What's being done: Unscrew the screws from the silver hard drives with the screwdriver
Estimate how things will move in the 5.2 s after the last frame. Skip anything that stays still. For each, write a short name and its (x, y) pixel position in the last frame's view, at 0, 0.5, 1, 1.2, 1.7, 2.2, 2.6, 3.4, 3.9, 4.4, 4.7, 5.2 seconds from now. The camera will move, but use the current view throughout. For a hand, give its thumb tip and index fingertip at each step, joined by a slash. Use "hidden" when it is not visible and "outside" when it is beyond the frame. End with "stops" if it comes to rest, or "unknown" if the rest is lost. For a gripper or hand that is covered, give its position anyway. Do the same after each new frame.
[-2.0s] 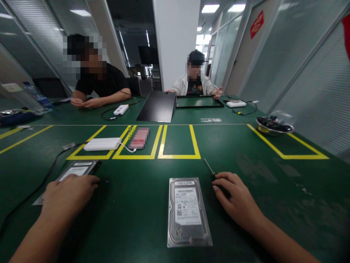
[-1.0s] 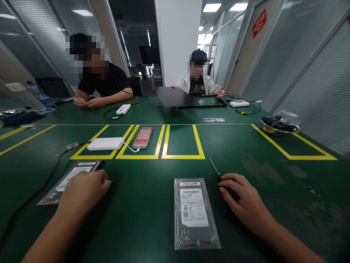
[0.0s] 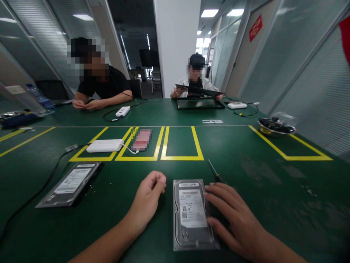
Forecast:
left hand: (165, 177)/(166, 184) (171, 177)/(171, 180) (177, 180)/(175, 183) (176, 177)/(175, 182) (178, 179)/(175, 183) (175, 178)/(174, 178) (173, 180)/(174, 181) (177, 182)/(176, 182) stops
right hand: (212, 219)/(205, 197) (189, 257)/(181, 214) (189, 261)/(180, 215) (192, 260)/(181, 217) (193, 256)/(181, 220) (193, 249)/(182, 218) (192, 250)/(182, 219) (193, 234)/(183, 218) (194, 233)/(183, 219) (194, 231)/(182, 218) stops

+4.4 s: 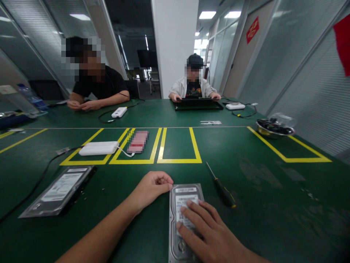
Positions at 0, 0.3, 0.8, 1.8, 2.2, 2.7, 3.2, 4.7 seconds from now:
right hand: (191, 240)/(179, 227) (192, 240)/(179, 227) (192, 239)/(179, 226) (192, 242)/(179, 228) (187, 260)/(179, 227) (188, 262)/(179, 227) (191, 257)/(179, 226) (189, 255)/(179, 224)

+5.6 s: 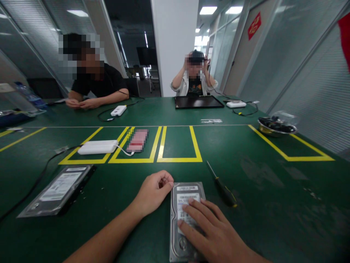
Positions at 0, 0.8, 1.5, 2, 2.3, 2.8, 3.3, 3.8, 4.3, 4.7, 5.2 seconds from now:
black and yellow screwdriver: (223, 187) (223, 187) (223, 187) (223, 187) (219, 183) (220, 184) (228, 167) (206, 149) (186, 163) (186, 163) (183, 164)
left hand: (174, 182)/(173, 186) (172, 182)/(173, 187) (172, 183)/(173, 187) (170, 188)/(171, 185) (174, 202)/(175, 188) (178, 204)/(173, 185) (179, 205)/(174, 186) (181, 206)/(174, 186) (181, 207)/(175, 186) (181, 206)/(175, 185) (180, 204)/(174, 184)
right hand: (190, 258)/(180, 224) (189, 256)/(181, 224) (190, 254)/(180, 224) (191, 249)/(186, 224) (220, 196)/(215, 196) (227, 194)/(220, 185) (229, 168)/(228, 159) (208, 146)/(211, 130) (188, 163)/(188, 150) (187, 163)/(188, 151) (184, 163)/(184, 150)

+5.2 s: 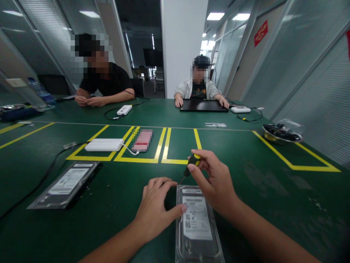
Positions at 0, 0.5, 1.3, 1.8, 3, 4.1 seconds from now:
black and yellow screwdriver: (190, 167) (188, 164) (183, 165) stops
left hand: (184, 206)/(179, 186) (177, 189)/(179, 186) stops
right hand: (192, 166)/(191, 153) (188, 163)/(189, 151) (186, 165)/(180, 155) (184, 166)/(180, 158) (186, 166)/(181, 157) (184, 169)/(181, 157)

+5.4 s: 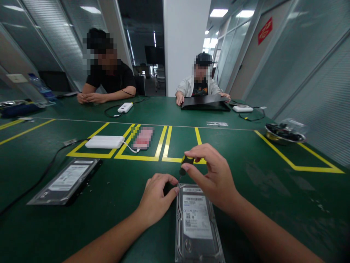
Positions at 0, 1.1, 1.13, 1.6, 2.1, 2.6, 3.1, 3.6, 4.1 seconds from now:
right hand: (187, 165)/(185, 157) (185, 168)/(181, 156) (185, 168)/(181, 156) (186, 167)/(179, 155) (181, 168)/(180, 156) (184, 164)/(183, 155) (188, 160)/(182, 149) (185, 162)/(180, 151) (182, 165)/(180, 153)

